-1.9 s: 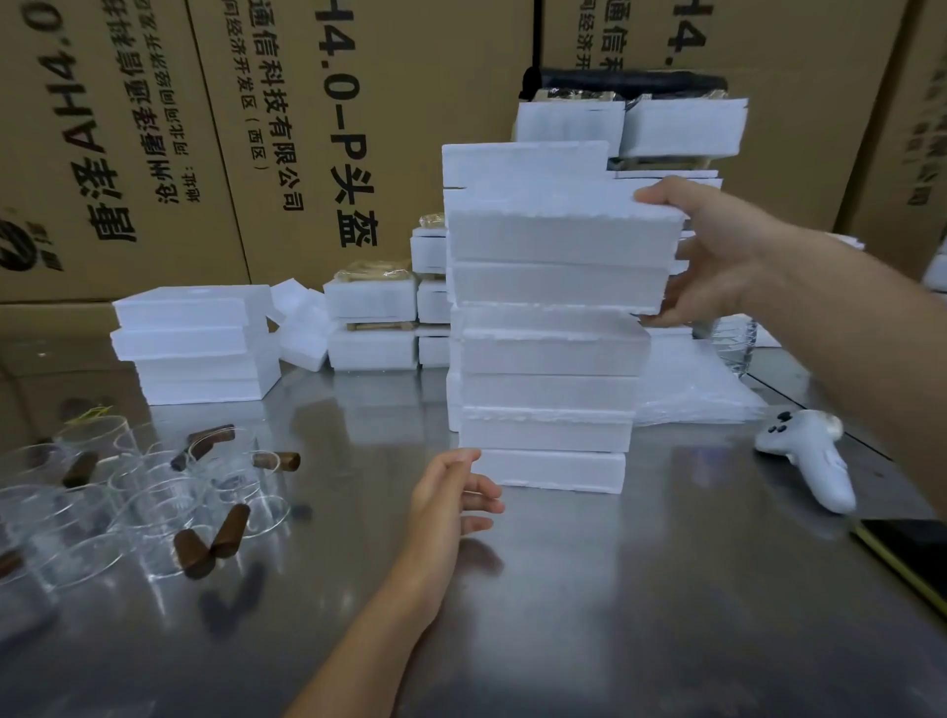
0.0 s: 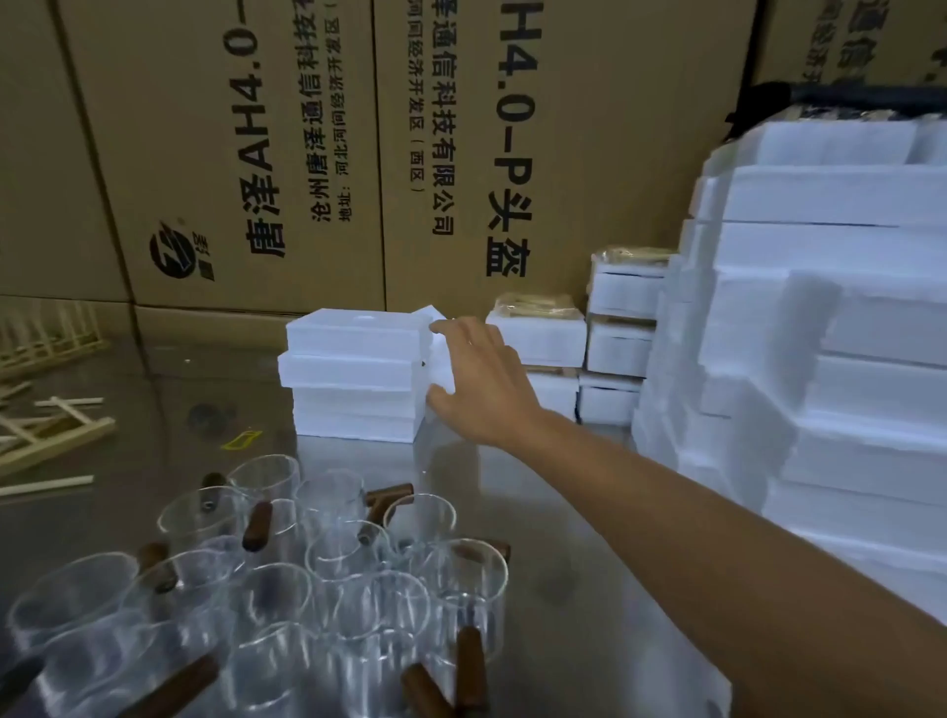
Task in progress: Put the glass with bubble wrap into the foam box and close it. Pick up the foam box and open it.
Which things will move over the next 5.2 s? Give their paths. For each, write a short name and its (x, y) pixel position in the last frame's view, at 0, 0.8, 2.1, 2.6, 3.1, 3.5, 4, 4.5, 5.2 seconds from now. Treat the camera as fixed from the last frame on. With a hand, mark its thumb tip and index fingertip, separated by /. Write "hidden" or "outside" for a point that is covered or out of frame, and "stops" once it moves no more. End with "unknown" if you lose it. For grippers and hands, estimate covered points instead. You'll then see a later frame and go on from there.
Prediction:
white foam box lid: (358, 335) hidden hidden outside outside outside outside outside outside
white foam box base: (352, 372) hidden hidden outside outside outside outside stops

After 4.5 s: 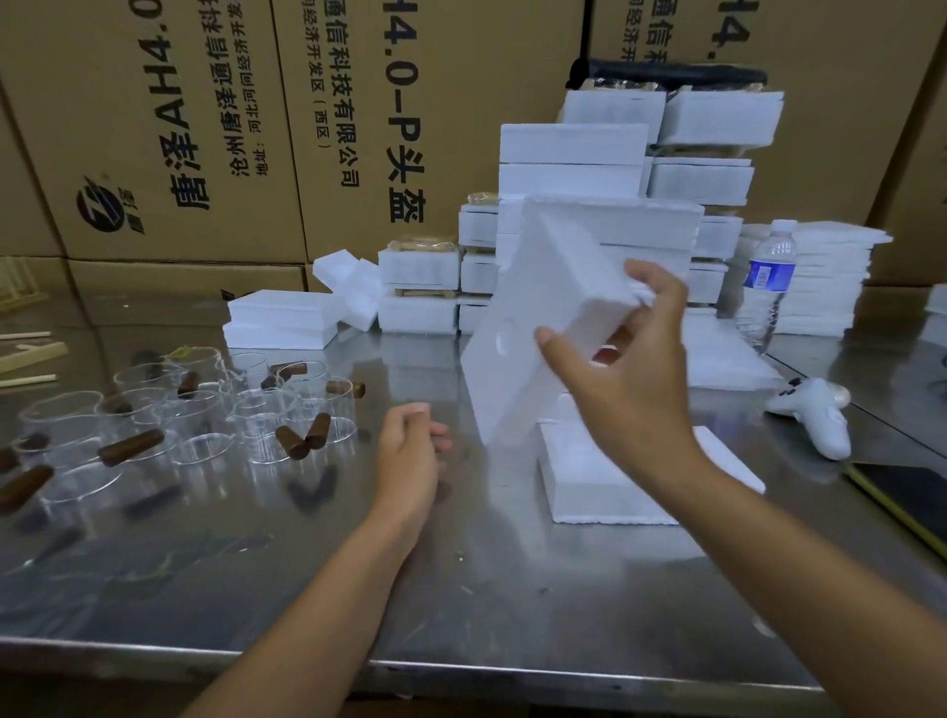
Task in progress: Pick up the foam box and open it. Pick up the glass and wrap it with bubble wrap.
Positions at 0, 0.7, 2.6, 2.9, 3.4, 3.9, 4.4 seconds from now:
white foam box lid: (545, 318) (494, 420) (457, 426) stops
glass cup with wooden handle: (329, 410) (329, 410) (387, 339) (474, 352) (550, 389) (523, 388) (561, 406)
left hand: (416, 408)/(433, 408) (366, 408)/(370, 398) (449, 446)/(470, 435) (417, 380)/(447, 390) (552, 363)/(556, 355) (549, 384)/(535, 355) (559, 383)/(564, 364)
right hand: (538, 328)/(621, 267) (392, 420)/(398, 365) (405, 341)/(410, 383) (536, 326)/(515, 370) (620, 362)/(610, 402) (677, 379)/(688, 360) (659, 380)/(664, 356)

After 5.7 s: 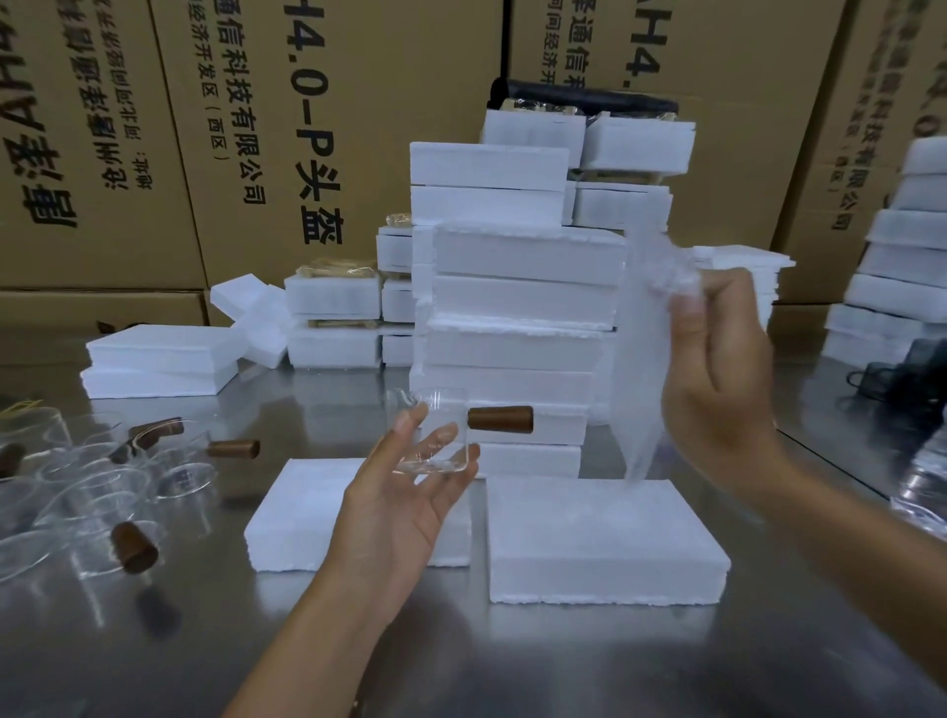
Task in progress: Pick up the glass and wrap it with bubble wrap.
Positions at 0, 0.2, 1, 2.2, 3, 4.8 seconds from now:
glass cup with wooden handle: (431, 431) (396, 416) (472, 417) (640, 397) (604, 434) (437, 467)
clear bubble wrap bag: (645, 348) (561, 355) (530, 480) (469, 489) (528, 462) (555, 463)
left hand: (417, 417)/(441, 409) (382, 398)/(410, 401) (487, 402)/(470, 378) (562, 505)/(541, 527) (517, 457)/(523, 468) (464, 417)/(462, 393)
right hand: (683, 284)/(672, 301) (565, 359)/(557, 352) (578, 433)/(570, 386) (669, 433)/(663, 424) (651, 450)/(631, 445) unknown

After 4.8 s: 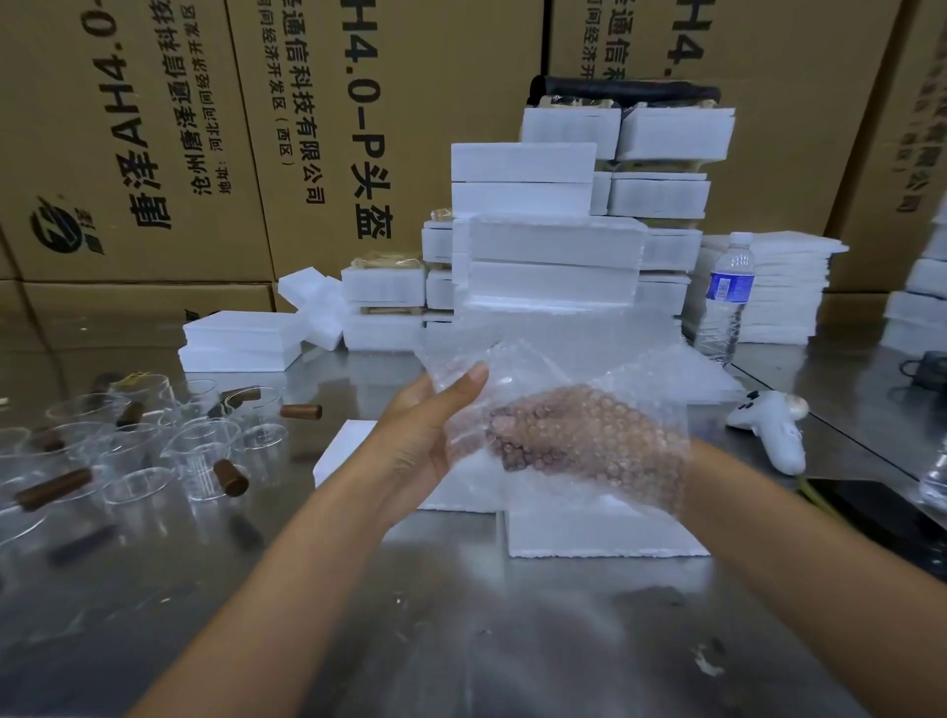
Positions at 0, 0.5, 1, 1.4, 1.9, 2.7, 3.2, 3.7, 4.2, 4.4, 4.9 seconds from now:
glass cup with wooden handle: (466, 419) (427, 402) (445, 408) (443, 414) (458, 423) (507, 447) (487, 441) (484, 443) (477, 437) stops
clear bubble wrap bag: (562, 415) (471, 342) (483, 340) (475, 344) (497, 364) (532, 388) (499, 394) (486, 403) (477, 425) (482, 436) (475, 434)
left hand: (487, 375)/(489, 361) (415, 363)/(430, 353) (426, 378)/(452, 372) (428, 396)/(429, 373) (445, 401)/(441, 384) (537, 456)/(507, 395) (520, 441)/(492, 413) (534, 451)/(487, 428) (530, 446)/(474, 378) (529, 450)/(488, 399) (532, 452)/(449, 384)

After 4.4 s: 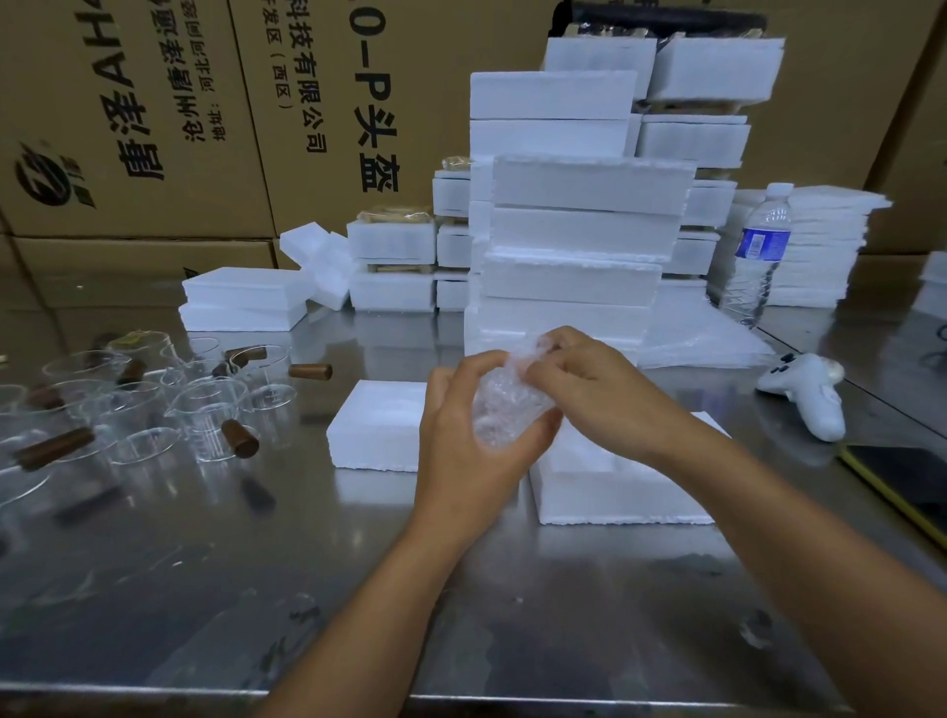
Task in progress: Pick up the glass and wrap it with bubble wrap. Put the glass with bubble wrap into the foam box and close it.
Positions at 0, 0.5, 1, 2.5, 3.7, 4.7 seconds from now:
white foam box lid: (402, 426) (402, 426) (402, 426) (418, 425) (548, 312) (590, 390)
glass cup with wooden handle: (507, 403) (503, 398) (500, 390) (590, 424) (590, 424) hidden
clear bubble wrap bag: (511, 397) (504, 394) (515, 386) (602, 424) (602, 424) hidden
left hand: (562, 411)/(520, 356) (567, 413)/(478, 338) (551, 400)/(489, 344) (492, 420)/(491, 393) (459, 322)/(464, 294) (499, 370)/(494, 334)
right hand: (514, 361)/(509, 386) (505, 359)/(499, 408) (584, 352)/(574, 339) (726, 400)/(717, 383) (717, 339)/(675, 358) (683, 374)/(692, 351)

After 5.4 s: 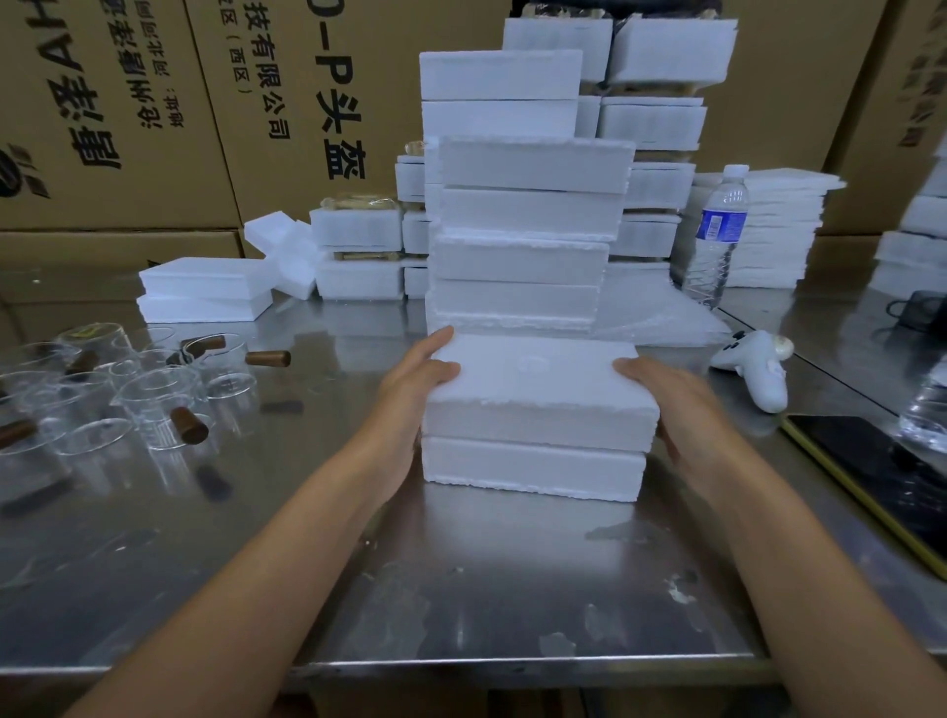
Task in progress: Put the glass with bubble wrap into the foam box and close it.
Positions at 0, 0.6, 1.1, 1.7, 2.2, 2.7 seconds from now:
right hand: (607, 362)/(596, 375) (625, 373)/(622, 395) unknown

